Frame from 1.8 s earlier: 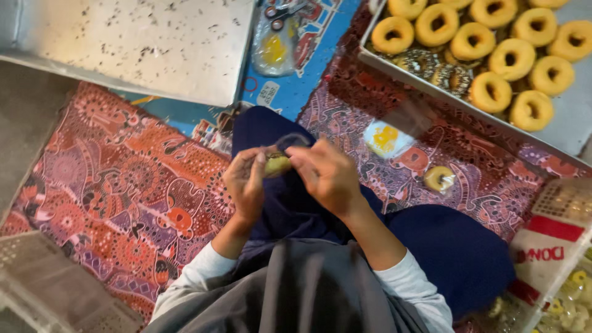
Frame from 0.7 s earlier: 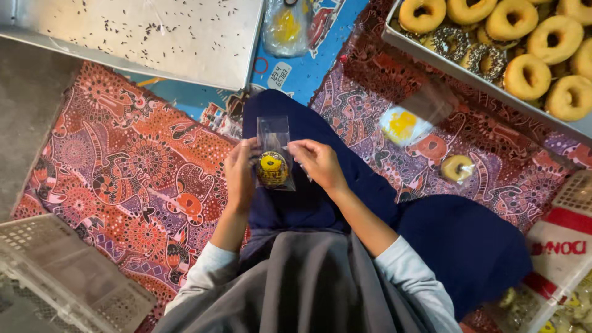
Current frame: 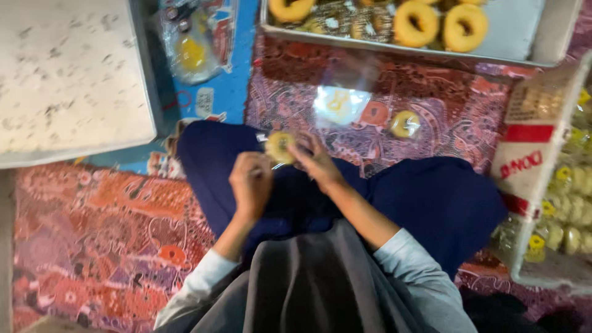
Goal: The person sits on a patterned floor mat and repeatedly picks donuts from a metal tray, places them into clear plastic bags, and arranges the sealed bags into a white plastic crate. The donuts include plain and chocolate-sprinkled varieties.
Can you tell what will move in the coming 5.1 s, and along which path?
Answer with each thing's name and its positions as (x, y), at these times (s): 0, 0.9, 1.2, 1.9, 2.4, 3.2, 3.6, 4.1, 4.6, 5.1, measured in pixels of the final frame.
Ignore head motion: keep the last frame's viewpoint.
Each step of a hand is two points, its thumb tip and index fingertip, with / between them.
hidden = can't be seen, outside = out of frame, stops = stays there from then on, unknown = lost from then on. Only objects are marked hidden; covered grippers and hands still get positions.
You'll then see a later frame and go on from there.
bagged donut: (280, 147) (416, 131) stops
chocolate-sprinkled donut: (415, 24) (415, 24) (415, 24) (410, 24) (350, 106) (298, 155) (305, 151) (293, 129) (275, 146) (225, 191)
clear plastic bag with yellow logo: hidden (336, 106) (352, 122) (298, 66) (279, 70) (285, 99) (276, 99) (279, 104) (267, 135) (229, 179)
left hand: (267, 160)/(265, 165) (351, 102)/(347, 71) (340, 106)/(340, 94) (282, 47)/(285, 44) (242, 60)/(269, 44) (261, 91)/(272, 83) (249, 93)/(263, 79) (257, 106)/(262, 69) (273, 162)/(271, 151) (214, 166)/(217, 157)
right hand: (298, 152)/(302, 140) (352, 109)/(350, 96) (361, 120)/(368, 98) (383, 50)/(398, 42) (349, 130)/(368, 85) (308, 153)/(316, 113) (292, 172)/(311, 130) (290, 150)/(303, 119) (286, 151)/(284, 123) (217, 177)/(212, 170)

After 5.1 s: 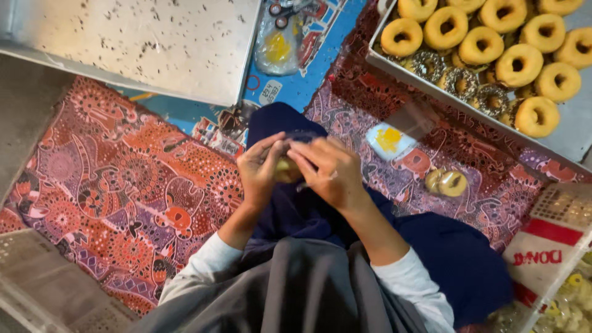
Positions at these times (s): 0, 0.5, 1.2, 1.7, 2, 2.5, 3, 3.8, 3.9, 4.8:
bagged donut: (452, 183) (452, 183) (452, 183) (452, 183) (443, 174) (476, 218) (447, 198) (570, 274) (577, 267) hidden
bagged donut: (437, 181) (437, 181) (437, 181) (437, 181) (437, 181) (444, 177) (446, 194) (568, 277) (574, 270) hidden
chocolate-sprinkled donut: (286, 167) (282, 146) (283, 131) (325, 149) (412, 170) (481, 219) (449, 199) (572, 273) (578, 266) hidden
clear plastic bag with yellow logo: (289, 159) (281, 139) (284, 130) (324, 147) (407, 170) (480, 217) (448, 198) (574, 272) (580, 265) hidden
left hand: (279, 143)/(284, 136) (267, 129)/(270, 118) (261, 144)/(264, 147) (306, 159)/(306, 162) (401, 177)/(397, 149) (447, 181)/(465, 162) (474, 190)/(470, 190) (432, 193)/(456, 169) (429, 189)/(449, 165) (380, 121)/(382, 117)
right hand: (296, 150)/(293, 142) (316, 126)/(313, 116) (314, 128)/(310, 130) (344, 149)/(354, 132) (456, 175)/(457, 165) (509, 224)/(501, 213) (470, 198)/(456, 193) (587, 287)/(590, 296) outside (585, 254)/outside

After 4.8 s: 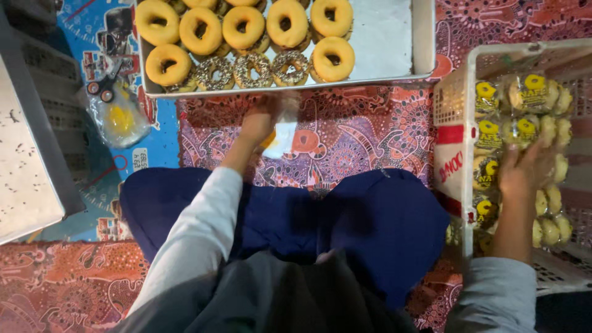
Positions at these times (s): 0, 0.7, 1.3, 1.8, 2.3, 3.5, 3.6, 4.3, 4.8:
chocolate-sprinkled donut: (168, 65) (168, 65) (168, 65) (167, 64) (173, 142) (153, 213) (152, 218) (158, 219) (192, 212)
clear plastic bag with yellow logo: (276, 130) (259, 134) (195, 135) (148, 129) (167, 128) (160, 210) (164, 204) (163, 208) (196, 204)
left hand: (272, 118)/(274, 113) (243, 134)/(224, 107) (172, 147)/(154, 127) (106, 133)/(116, 124) (121, 128)/(128, 105) (136, 216)/(137, 207) (119, 223)/(117, 213) (110, 226)/(115, 219) (133, 215)/(160, 204)
right hand: (518, 148)/(554, 140) (261, 128)/(259, 119) (195, 171)/(183, 155) (181, 82)/(158, 57) (146, 175)/(149, 140) (140, 197)/(121, 186) (170, 172)/(162, 163) (158, 155)/(153, 146) (181, 200)/(174, 193)

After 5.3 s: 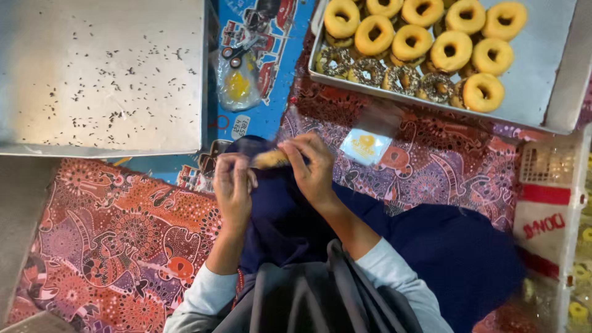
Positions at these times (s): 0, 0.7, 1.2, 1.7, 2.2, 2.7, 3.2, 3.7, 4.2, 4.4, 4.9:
chocolate-sprinkled donut: (271, 159) (408, 158) (417, 173) stops
clear plastic bag with yellow logo: (271, 158) (408, 158) (417, 173) stops
chocolate-sprinkled donut: (483, 93) (483, 93) (483, 93) (483, 93) (485, 81) (381, 136) (350, 133) (302, 154) (252, 195) (259, 196) (266, 196)
clear plastic bag with yellow logo: hidden (374, 134) (383, 132) (414, 122) (366, 107) (365, 110) (340, 126) (291, 152) (252, 187) (257, 194) (264, 195)
left hand: (243, 165)/(247, 169) (373, 124)/(377, 104) (384, 128)/(380, 105) (407, 144)/(405, 123) (340, 87)/(359, 90) (332, 90)/(366, 84) (345, 166)/(330, 144) (309, 174)/(301, 162) (241, 174)/(245, 167) (248, 177)/(254, 172) (256, 180)/(259, 173)
right hand: (289, 148)/(285, 147) (424, 146)/(420, 149) (393, 126)/(392, 121) (405, 144)/(420, 123) (470, 80)/(516, 62) (375, 149)/(408, 123) (355, 157)/(372, 126) (317, 165)/(315, 142) (256, 187)/(252, 175) (251, 177)/(237, 158) (270, 189)/(260, 173)

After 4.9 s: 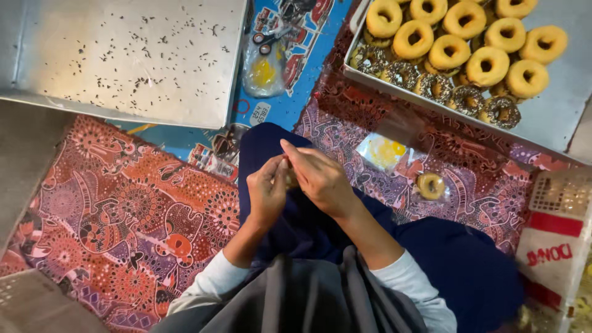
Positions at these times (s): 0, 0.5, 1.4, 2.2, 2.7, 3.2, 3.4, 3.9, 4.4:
chocolate-sprinkled donut: (430, 186) (430, 186) (430, 186) (430, 186) (430, 186) (428, 180) (465, 223) outside outside
clear plastic bag with yellow logo: (430, 186) (430, 186) (430, 186) (430, 186) (430, 186) (428, 180) (465, 223) outside outside
chocolate-sprinkled donut: (290, 178) (289, 174) (296, 175) (290, 171) (378, 183) (461, 232) (451, 222) outside outside
clear plastic bag with yellow logo: (290, 176) (293, 167) (299, 169) (295, 170) (390, 184) (481, 235) (472, 227) outside outside
left hand: (284, 159)/(286, 154) (286, 159)/(288, 149) (282, 154)/(284, 155) (279, 159)/(277, 168) (389, 191)/(400, 178) (436, 190)/(440, 168) (454, 193)/(467, 211) (459, 206)/(455, 207) (400, 129)/(399, 121)
right hand: (298, 170)/(292, 152) (302, 171)/(303, 154) (313, 155)/(302, 149) (312, 162)/(313, 164) (420, 183)/(390, 184) (496, 232)/(491, 218) (494, 226)/(496, 214) (588, 261)/outside outside

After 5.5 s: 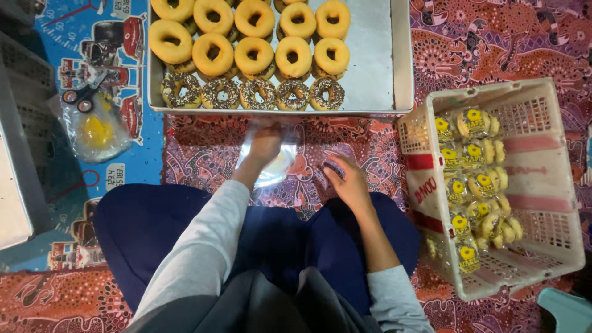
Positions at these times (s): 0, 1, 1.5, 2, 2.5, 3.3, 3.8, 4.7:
chocolate-sprinkled donut: (293, 56) (293, 56) (293, 56) (293, 56) (285, 66) (203, 145) (154, 201) (123, 271)
clear plastic bag with yellow logo: (270, 148) (260, 144) (244, 173) (235, 150) (202, 113) (185, 131) (142, 197) (126, 261)
left hand: (282, 130)/(280, 128) (252, 166)/(254, 162) (231, 156)/(229, 152) (220, 167)/(173, 126) (188, 101)/(181, 100) (133, 118)/(160, 84) (162, 214)/(155, 214) (97, 263)/(103, 249)
right hand: (326, 167)/(331, 155) (274, 146)/(276, 136) (255, 166)/(250, 159) (238, 162)/(237, 133) (267, 86)/(265, 84) (199, 169)/(212, 132) (176, 201)/(170, 180) (172, 206)/(164, 194)

